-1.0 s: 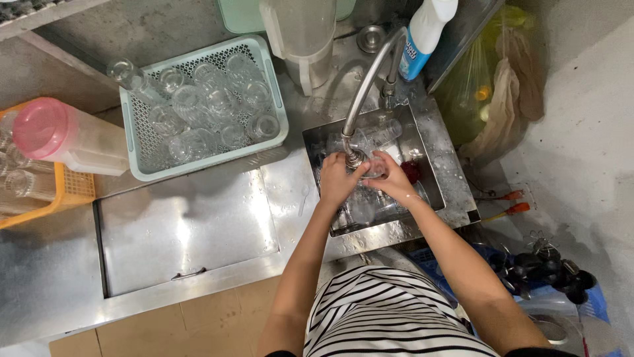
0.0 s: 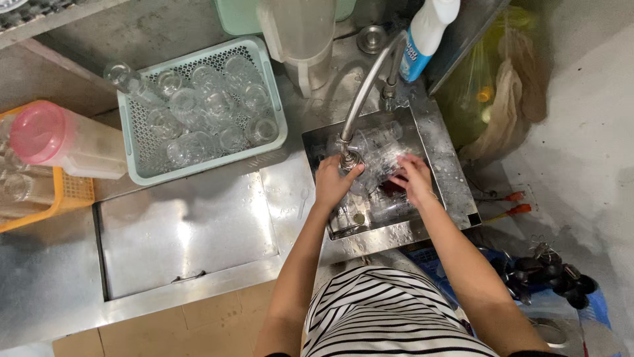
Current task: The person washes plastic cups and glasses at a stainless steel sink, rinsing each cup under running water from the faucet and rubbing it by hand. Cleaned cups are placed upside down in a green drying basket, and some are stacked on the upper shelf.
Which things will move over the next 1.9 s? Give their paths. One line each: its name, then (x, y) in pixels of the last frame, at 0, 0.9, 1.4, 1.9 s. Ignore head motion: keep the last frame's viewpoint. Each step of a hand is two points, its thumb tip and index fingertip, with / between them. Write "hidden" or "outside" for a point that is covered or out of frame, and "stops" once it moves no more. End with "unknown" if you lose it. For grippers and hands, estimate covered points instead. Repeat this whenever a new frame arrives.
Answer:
clear plastic cup: (382, 165) (388, 176) (382, 172) (376, 167)
left hand: (364, 168)/(342, 158) (356, 165)/(339, 154) (373, 165)/(359, 152) (377, 170)/(360, 154)
right hand: (399, 154)/(402, 152) (406, 163)/(394, 172) (379, 190)/(396, 155) (374, 185)/(383, 148)

